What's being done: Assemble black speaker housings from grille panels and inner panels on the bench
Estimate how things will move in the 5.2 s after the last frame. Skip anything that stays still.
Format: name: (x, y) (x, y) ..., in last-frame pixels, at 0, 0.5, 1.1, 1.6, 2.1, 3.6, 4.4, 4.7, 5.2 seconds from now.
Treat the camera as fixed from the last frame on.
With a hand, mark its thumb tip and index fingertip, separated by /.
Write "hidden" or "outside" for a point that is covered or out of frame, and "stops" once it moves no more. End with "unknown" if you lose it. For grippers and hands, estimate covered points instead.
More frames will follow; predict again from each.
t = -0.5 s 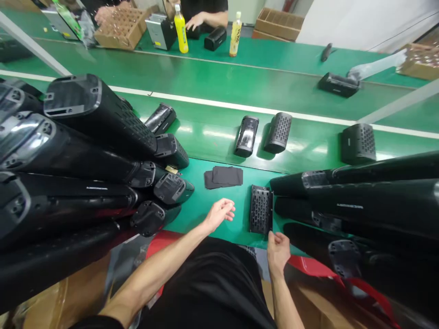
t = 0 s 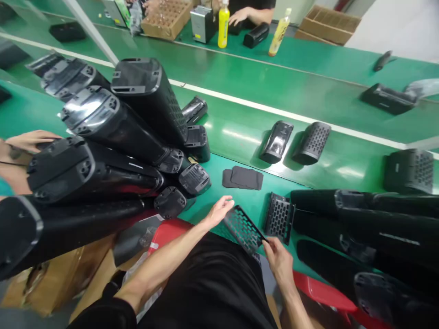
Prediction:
black perforated grille panel: (244, 230) (235, 216) (236, 219) (236, 219) (236, 219) (245, 226) (248, 224) stops
black mesh sheet: (247, 178) (248, 178) (259, 169) (280, 179) (244, 215) (245, 226) (248, 224) stops
left hand: (231, 204)/(232, 201) (222, 198)/(224, 199) (229, 178)/(229, 180) (238, 178)/(236, 178) (238, 210)/(236, 202) (232, 205)/(228, 202) (229, 207)/(230, 199) (230, 207)/(231, 199) (231, 207)/(234, 197)
right hand: (263, 241)/(265, 244) (237, 179)/(240, 182) (267, 165)/(268, 169) (291, 182)/(288, 178) (264, 209)/(257, 212) (267, 227)/(269, 218) (273, 224)/(272, 218) (274, 223)/(273, 219) (276, 222)/(274, 218)

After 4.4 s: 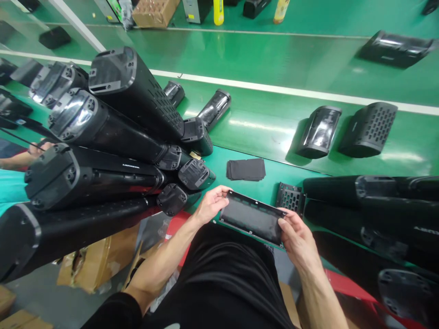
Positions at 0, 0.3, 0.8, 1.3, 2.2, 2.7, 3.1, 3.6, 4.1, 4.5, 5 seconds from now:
black perforated grille panel: (252, 218) (254, 218) (254, 217) (256, 215) (257, 211) (259, 208) (245, 182) (246, 179) (239, 177) (234, 179) (236, 213)
black mesh sheet: (252, 218) (254, 218) (254, 217) (256, 215) (257, 211) (259, 208) (244, 180) (244, 175) (237, 174) (233, 179) hidden
black speaker body: (319, 132) (319, 132) (319, 132) (319, 132) (319, 132) (319, 132) (319, 132) (301, 127) (289, 124) (282, 122) (194, 213)
left hand: (230, 202)/(232, 193) (231, 201)/(233, 193) (232, 201)/(235, 191) (232, 197)/(236, 187) (233, 196)/(236, 183) (220, 190)/(236, 178) (235, 197)/(252, 175) (223, 183)/(243, 158) (209, 177)/(240, 159) (212, 178)/(246, 167) (223, 200)/(247, 182)
right hand: (279, 218)/(278, 211) (280, 217)/(280, 213) (283, 215)/(281, 211) (281, 215)/(284, 205) (280, 214)/(282, 201) (289, 209)/(290, 207) (297, 162)/(288, 163) unknown

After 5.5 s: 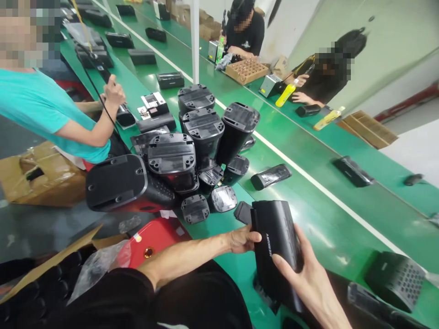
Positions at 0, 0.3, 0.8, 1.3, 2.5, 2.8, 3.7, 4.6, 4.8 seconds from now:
black perforated grille panel: (259, 260) (259, 270) (264, 243) (271, 279) hidden hidden (266, 255) hidden hidden
black speaker body: (278, 247) (275, 251) (282, 237) (289, 275) (268, 292) (258, 293) (260, 272) (273, 286) (270, 286)
left hand: (261, 239)/(275, 235) (263, 240)/(275, 235) (274, 225)/(273, 218) (270, 248)/(278, 216) (252, 273)/(256, 237) (243, 274)/(248, 239) (267, 233)/(268, 239) (253, 264)/(258, 236) (253, 261)/(257, 236)
right hand: (276, 251)/(295, 225) (275, 250)/(293, 227) (271, 265)/(313, 264) (300, 310)/(318, 293) outside/(299, 308) outside/(284, 313) (289, 320)/(313, 292) (290, 328)/(301, 298) (284, 319)/(298, 299)

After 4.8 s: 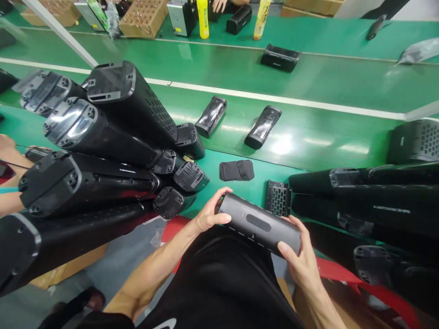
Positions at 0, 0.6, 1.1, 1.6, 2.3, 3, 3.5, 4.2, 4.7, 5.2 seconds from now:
black perforated grille panel: hidden hidden (300, 110) (299, 121) stops
black speaker body: (259, 225) (250, 224) (298, 116) (297, 125) stops
black perforated grille panel: (278, 198) (278, 198) (278, 198) (275, 196) (237, 210) stops
black mesh sheet: hidden (238, 171) (238, 171) (238, 171) (238, 171) (239, 171) (242, 172) (289, 158) (260, 188) (241, 206)
left hand: (230, 219)/(232, 192) (230, 204)/(229, 191) (233, 180)/(232, 181) (264, 182)/(261, 183) (224, 196)/(224, 199) (230, 182)/(232, 177) (228, 174)/(229, 174) (228, 172)/(227, 170) (243, 179)/(246, 177) (231, 196)/(228, 201)
right hand: (280, 242)/(290, 217) (274, 232)/(278, 216) (312, 125)/(292, 131) (279, 192)/(284, 197) (256, 208)/(256, 209) (242, 172)/(248, 178) (233, 172)/(237, 176) (297, 148)/(299, 155) (277, 181)/(273, 179) (253, 201)/(251, 197)

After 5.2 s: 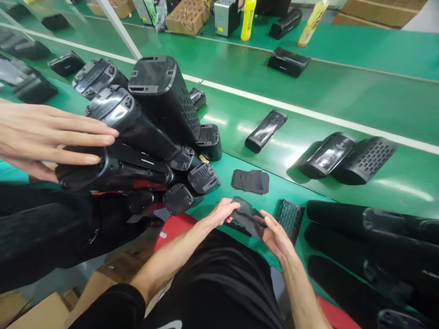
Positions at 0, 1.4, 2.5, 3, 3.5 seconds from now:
black perforated grille panel: (239, 225) (247, 224) (255, 224) stops
black mesh sheet: (248, 218) (247, 224) (255, 223) stops
left hand: (240, 205)/(237, 210) (231, 211)/(228, 204) (235, 208)/(235, 201) stops
right hand: (264, 217)/(262, 212) (266, 221)/(267, 217) (277, 223)/(277, 217) (278, 219)/(276, 215) (278, 218)/(278, 214)

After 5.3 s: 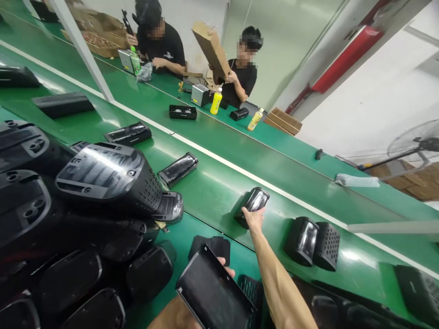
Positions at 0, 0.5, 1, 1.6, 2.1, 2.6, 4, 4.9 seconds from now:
black perforated grille panel: (215, 292) hidden hidden outside outside outside outside hidden
black mesh sheet: (215, 292) hidden hidden outside outside outside hidden hidden
black speaker body: (303, 240) (303, 240) (308, 221) outside hidden hidden outside outside
black speaker body: (253, 205) (228, 196) stops
right hand: (239, 205)/(256, 200) (241, 193)/(248, 191) (308, 214)/(328, 221) outside/(222, 327) unknown

